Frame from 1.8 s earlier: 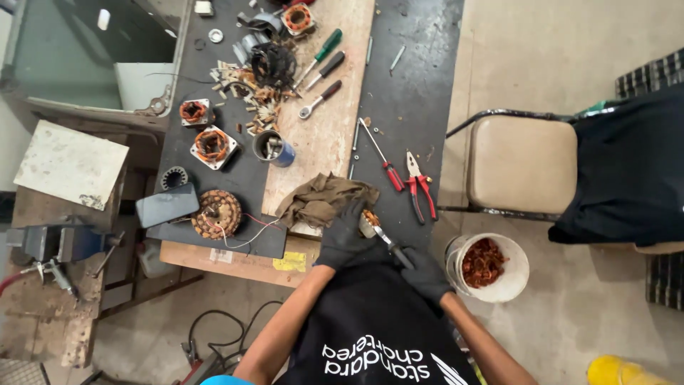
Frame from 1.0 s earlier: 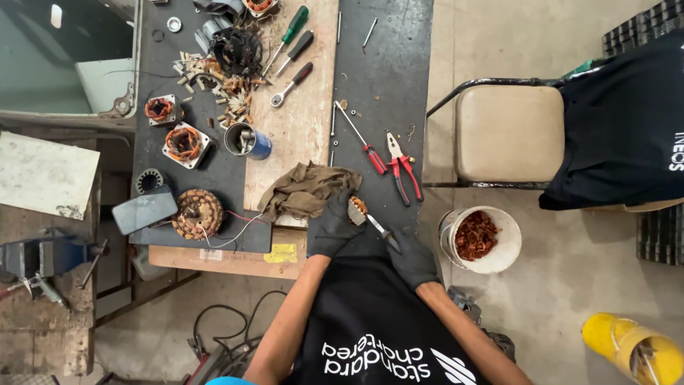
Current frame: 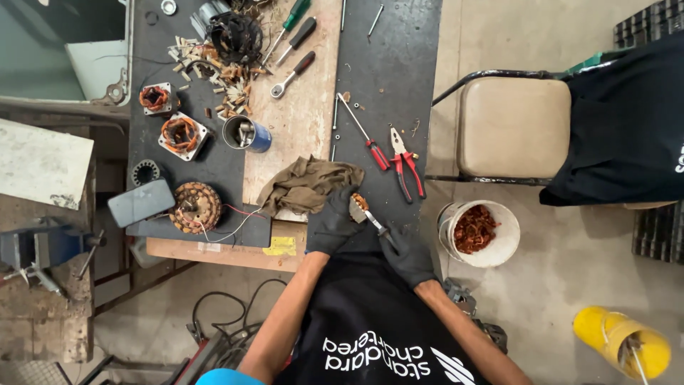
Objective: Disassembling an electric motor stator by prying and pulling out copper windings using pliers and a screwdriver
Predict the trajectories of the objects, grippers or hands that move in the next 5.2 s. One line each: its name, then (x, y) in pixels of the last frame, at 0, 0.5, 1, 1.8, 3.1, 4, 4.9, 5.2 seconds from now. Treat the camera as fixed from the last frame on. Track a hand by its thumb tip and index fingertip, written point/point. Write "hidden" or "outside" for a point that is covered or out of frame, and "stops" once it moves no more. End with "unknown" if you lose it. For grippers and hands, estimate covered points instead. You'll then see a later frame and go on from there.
right hand: (382, 241)/(384, 221) (380, 240)/(385, 217) (379, 244)/(386, 227) (385, 242)/(389, 221) (373, 234)/(384, 220) (377, 240)/(384, 224) (388, 240)/(394, 235) (386, 237)/(389, 230)

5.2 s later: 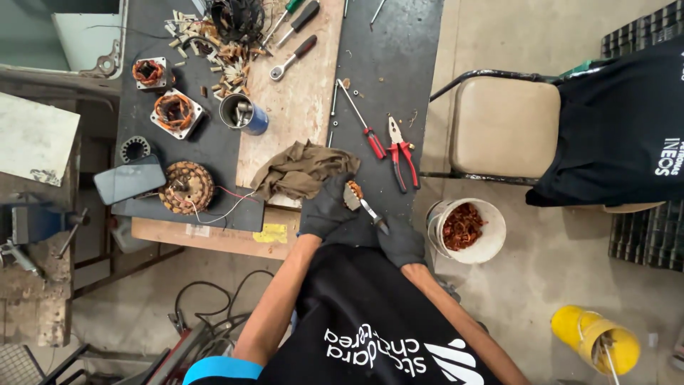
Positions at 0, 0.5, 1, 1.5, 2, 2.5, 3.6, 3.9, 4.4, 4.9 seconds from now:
small stator with copper windings: (353, 195) (352, 196) (352, 195) (352, 190) (352, 193) (353, 192) (352, 196) (351, 196) (353, 191) (354, 177)
black-handled cutting pliers: (378, 221) (377, 219) (376, 220) (372, 218) (370, 223) (369, 225) (376, 222) (375, 222) (372, 223) (364, 223)
left hand: (362, 217)/(350, 174) (363, 217)/(351, 174) (361, 218)/(351, 174) (365, 209)/(352, 170) (362, 210)/(352, 174) (366, 209)/(353, 173) (363, 212)/(349, 175) (361, 216)/(349, 177) (365, 208)/(353, 171) (363, 177)/(348, 146)
right hand: (380, 227)/(383, 221) (377, 223)/(381, 215) (373, 226)/(382, 215) (373, 224)/(380, 213) (372, 229)/(378, 217) (368, 234)/(377, 221) (376, 231)/(382, 216) (375, 229)/(380, 216) (371, 232)/(377, 212) (364, 236)/(373, 221)

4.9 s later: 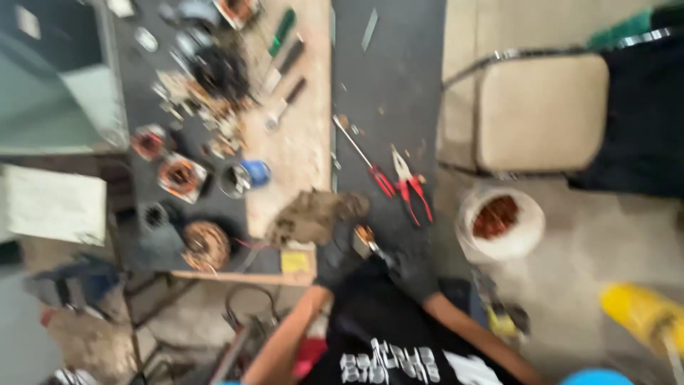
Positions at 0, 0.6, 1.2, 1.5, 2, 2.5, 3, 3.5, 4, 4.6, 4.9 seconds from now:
black-handled cutting pliers: (385, 257) (394, 262) (398, 265) (396, 267) (395, 266) (393, 266) (395, 266) (393, 264) (389, 253) (391, 261) (391, 261)
left hand: (373, 238)/(352, 207) (380, 265)/(360, 227) (375, 258)/(358, 219) (375, 261)/(359, 221) (376, 260)/(360, 223) (378, 260)/(359, 227) (374, 265)/(359, 224) (376, 260)/(359, 224) (366, 255)/(355, 235) (375, 258)/(356, 224) (375, 259)/(358, 224)

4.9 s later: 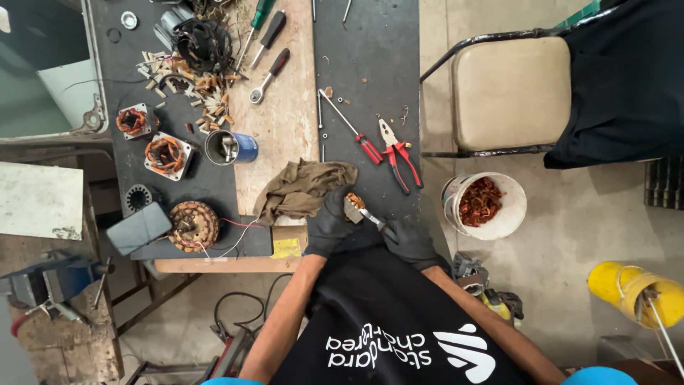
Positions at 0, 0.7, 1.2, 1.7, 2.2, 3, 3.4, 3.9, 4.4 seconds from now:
left hand: (368, 221)/(349, 187) (368, 214)/(350, 189) (368, 221)/(348, 187) (366, 224)/(347, 189) (346, 178)/(347, 175) (364, 230)/(350, 188) stops

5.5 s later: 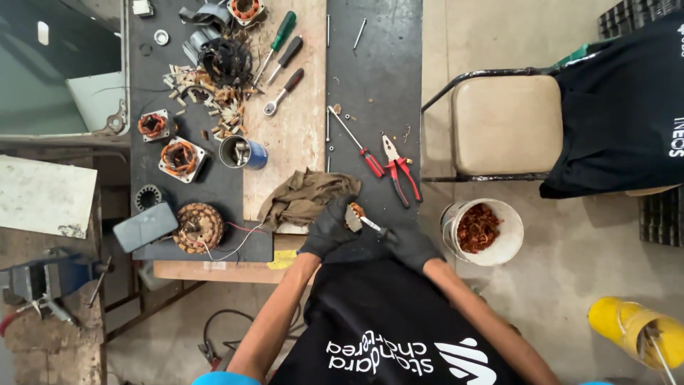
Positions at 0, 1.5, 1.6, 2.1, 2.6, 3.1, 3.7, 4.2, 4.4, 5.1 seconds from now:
small stator with copper windings: (354, 217) (354, 213) (356, 218) (351, 261) (348, 254) (349, 260) (334, 277) (311, 257) (311, 240) (316, 212)
black-handled cutting pliers: (385, 232) (382, 229) (385, 231) (441, 256) (417, 280) (440, 241) (404, 238) (389, 231) (383, 207) (401, 237)
left hand: (362, 239)/(354, 197) (359, 237)/(351, 197) (352, 238)/(356, 216) (364, 288)/(340, 229) (373, 287)/(329, 214) (334, 286)/(344, 208) (311, 290)/(343, 206) (344, 265)/(264, 215) (348, 259)/(270, 208) (343, 228)/(299, 200)
right hand: (382, 240)/(384, 228) (374, 240)/(377, 226) (382, 247)/(385, 238) (426, 252)/(419, 256) (404, 280)/(411, 257) (441, 268)/(443, 262) (457, 230)/(417, 224) (431, 245)/(407, 228) (395, 238)/(392, 205) unknown

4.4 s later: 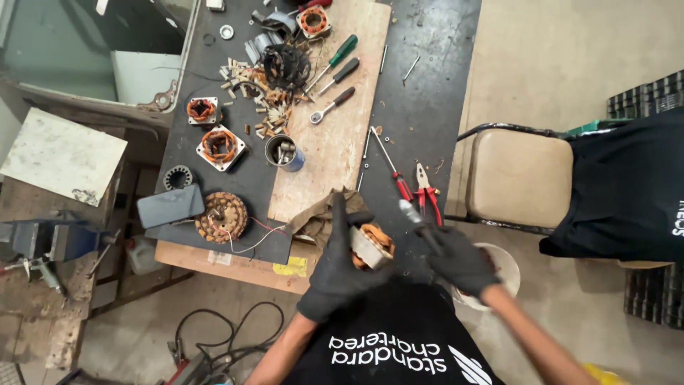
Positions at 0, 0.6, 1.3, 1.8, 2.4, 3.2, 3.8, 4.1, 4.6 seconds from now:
small stator with copper windings: (372, 246) (376, 220) (399, 222) (411, 232) (331, 219) (356, 272) (356, 270) (365, 267) (371, 250)
black-handled cutting pliers: (424, 230) (437, 262) (450, 296) (531, 329) (439, 255) (388, 223) stops
red-handled screwdriver: (393, 168) (393, 168) (393, 168) (393, 168) (393, 168) (392, 167) (453, 286) (461, 286) (437, 273)
left hand: (400, 271)/(341, 207) (399, 240)/(362, 206) (363, 269)/(401, 230) (403, 266)/(417, 240) (344, 239)/(304, 193) (318, 236)/(352, 210) (344, 268)/(376, 225) (362, 270)/(383, 221) (371, 260)/(364, 196)

